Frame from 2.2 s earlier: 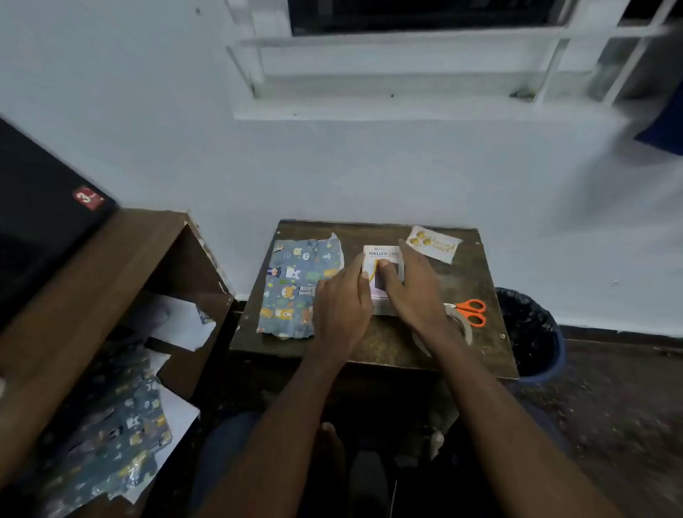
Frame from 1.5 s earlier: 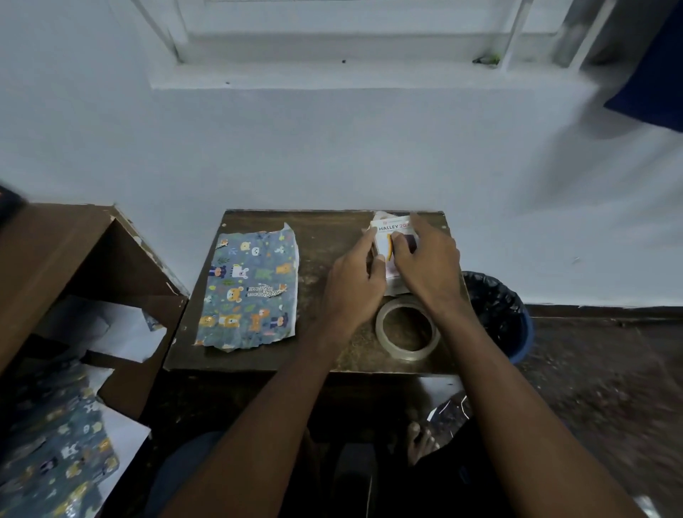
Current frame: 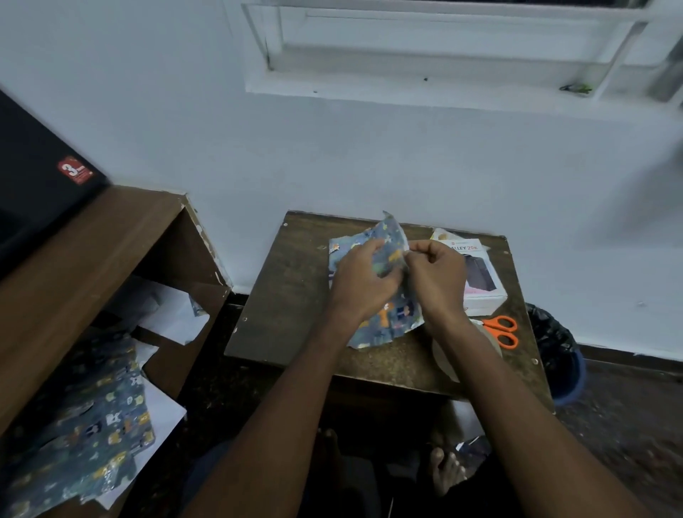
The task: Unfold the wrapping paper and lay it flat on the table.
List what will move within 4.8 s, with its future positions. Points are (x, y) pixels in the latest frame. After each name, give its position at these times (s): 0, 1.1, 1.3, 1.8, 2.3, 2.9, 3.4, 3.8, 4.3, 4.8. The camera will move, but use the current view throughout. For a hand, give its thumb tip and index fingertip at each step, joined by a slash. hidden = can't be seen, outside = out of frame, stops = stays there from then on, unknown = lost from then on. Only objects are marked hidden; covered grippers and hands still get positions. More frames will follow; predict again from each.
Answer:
blue patterned wrapping paper with white back: (376, 283) (386, 293) (383, 294) (393, 292) (376, 288) (351, 287) stops
left hand: (403, 264)/(382, 240) (406, 290)/(398, 262) (410, 286)/(392, 260) (380, 285)/(390, 264) (336, 246)/(339, 244) (334, 268)/(336, 232) (358, 284)/(351, 252) (362, 280)/(348, 249) (415, 278)/(408, 250) (496, 317)/(453, 238)
right hand: (412, 261)/(400, 254) (408, 265)/(402, 259) (415, 270)/(404, 261) (425, 272)/(417, 249) (376, 266)/(375, 247) (351, 298)/(354, 270) (366, 290)/(369, 263) (370, 294)/(373, 264) (429, 277)/(419, 254) (493, 267)/(486, 264)

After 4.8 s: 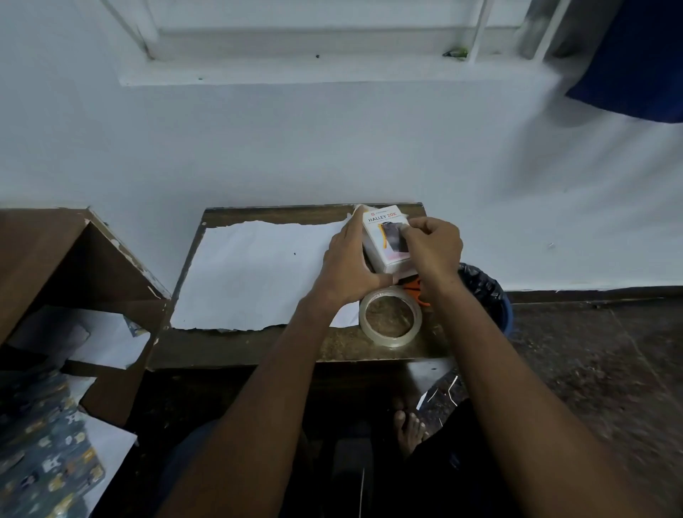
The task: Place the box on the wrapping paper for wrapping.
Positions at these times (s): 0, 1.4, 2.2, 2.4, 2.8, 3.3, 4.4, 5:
small white product box: (388, 240) (284, 239) (274, 256) (273, 256) (270, 257) (265, 264) (278, 253) (284, 244)
blue patterned wrapping paper with white back: (267, 274) (267, 274) (267, 274) (267, 274) (267, 274) (270, 283) (287, 285) (306, 271)
left hand: (411, 278)/(367, 210) (276, 218)/(291, 222) (261, 236)/(273, 242) (262, 239)/(273, 238) (251, 235)/(250, 236) (235, 259)/(214, 244) (273, 235)/(282, 216) (303, 246)/(278, 223)
right hand: (404, 232)/(398, 230) (271, 275)/(289, 207) (267, 301)/(297, 210) (259, 302)/(292, 213) (254, 285)/(267, 227) (255, 287)/(264, 231) (274, 286)/(270, 226) (340, 241)/(362, 229)

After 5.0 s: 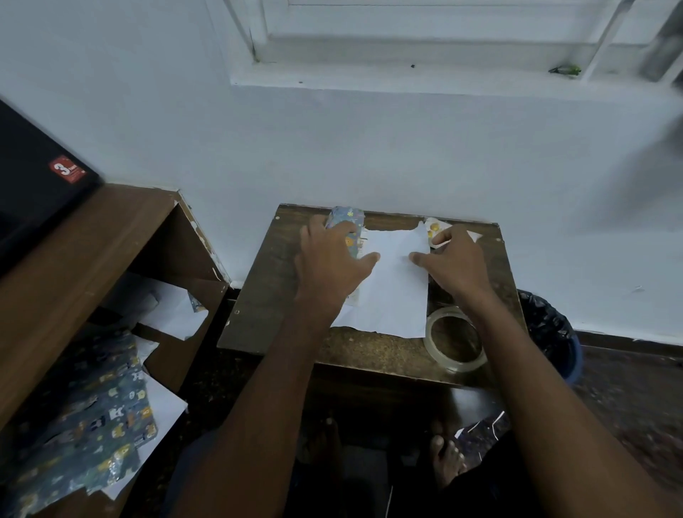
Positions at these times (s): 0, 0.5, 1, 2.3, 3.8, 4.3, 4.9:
blue patterned wrapping paper with white back: (379, 280) (373, 274) (353, 272) (361, 267) (366, 259) (365, 254) (357, 255)
left hand: (375, 253)/(352, 227) (359, 262)/(349, 226) (368, 215)/(373, 241) (380, 249)/(370, 223) (379, 272)/(364, 252) (367, 246)/(354, 241) (357, 237)/(360, 232)
right hand: (412, 253)/(435, 244) (410, 248)/(427, 230) (380, 235)/(393, 224) (372, 254)/(407, 239) (400, 225)/(400, 230) (404, 218)/(412, 206) (395, 246)/(399, 224)

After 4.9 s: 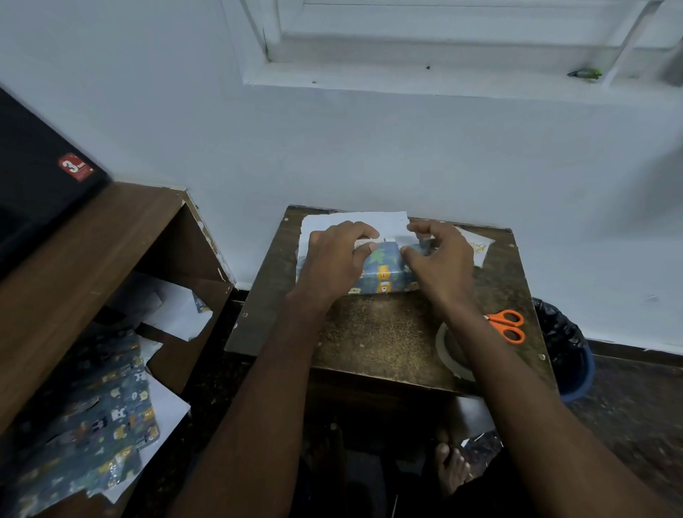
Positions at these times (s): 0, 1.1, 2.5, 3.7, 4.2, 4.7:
blue patterned wrapping paper with white back: (369, 258) (367, 258) (357, 258) (358, 256) (360, 259) (363, 271)
left hand: (369, 241)/(371, 235) (380, 245)/(375, 238) (356, 238)/(350, 247) (346, 229)/(335, 204) (333, 231)/(339, 225) (333, 258)/(340, 257)
right hand: (408, 250)/(412, 228) (391, 249)/(398, 258) (380, 269)/(365, 256) (372, 262)/(368, 264) (374, 263)/(368, 266) (387, 273)/(383, 236)

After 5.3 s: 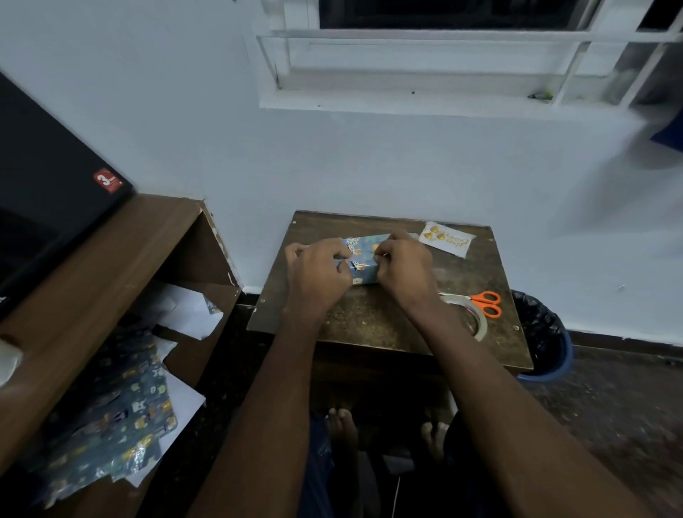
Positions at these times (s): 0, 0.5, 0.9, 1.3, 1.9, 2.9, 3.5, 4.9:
left hand: (343, 263)/(347, 255) (365, 264)/(352, 252) (336, 228)/(330, 209) (352, 236)/(350, 234) (375, 272)/(361, 240) (338, 233)/(339, 230) (331, 232)/(325, 232) (331, 242)/(336, 232)
right hand: (383, 258)/(378, 260) (385, 257)/(382, 260) (379, 249)/(380, 238) (376, 249)/(376, 235) (376, 245)/(375, 233) (375, 246)/(363, 251) (361, 250)/(363, 251) (358, 250)/(370, 237)

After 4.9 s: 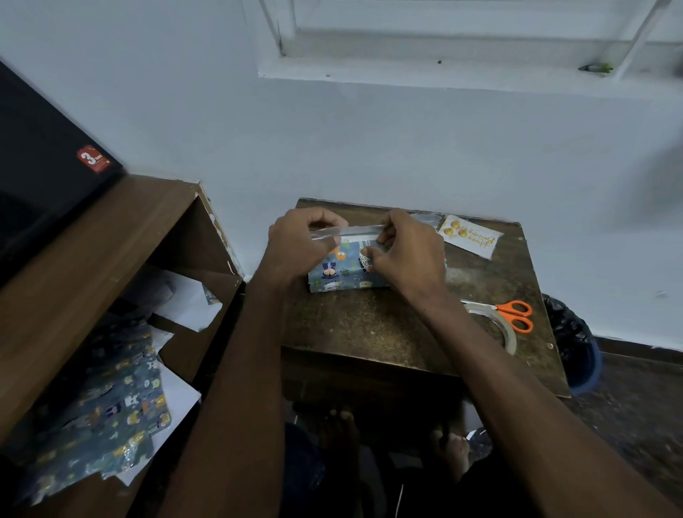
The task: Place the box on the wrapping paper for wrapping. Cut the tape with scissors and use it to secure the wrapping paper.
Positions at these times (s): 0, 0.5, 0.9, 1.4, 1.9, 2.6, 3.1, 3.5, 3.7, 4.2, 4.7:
blue patterned wrapping paper with white back: (357, 260) (370, 262) (381, 261) (377, 260) (350, 263) (377, 262) (377, 261) (379, 261) (376, 261) stops
roll of clear tape: (483, 332) (483, 332) (483, 332) (483, 332) (483, 332) (483, 332) (468, 321) (448, 259) (442, 248) (439, 253) (414, 259)
left hand: (337, 238)/(343, 227) (360, 248)/(371, 237) (371, 254)/(371, 243) (371, 254)/(373, 247) (394, 230)/(417, 217) (406, 243)/(425, 235) (408, 242)/(426, 233) (411, 226)/(423, 233) (403, 211)/(418, 225) (411, 224)/(412, 228) (401, 217)/(407, 223)
right hand: (368, 248)/(382, 234) (387, 260)/(391, 218) (409, 263)/(404, 254) (400, 265)/(381, 259) (411, 270)/(399, 272) (476, 311)/(439, 307) (452, 306)/(443, 296) (437, 261)/(430, 248) (431, 255)/(424, 244) (454, 208)/(412, 250) (426, 238)/(411, 241)

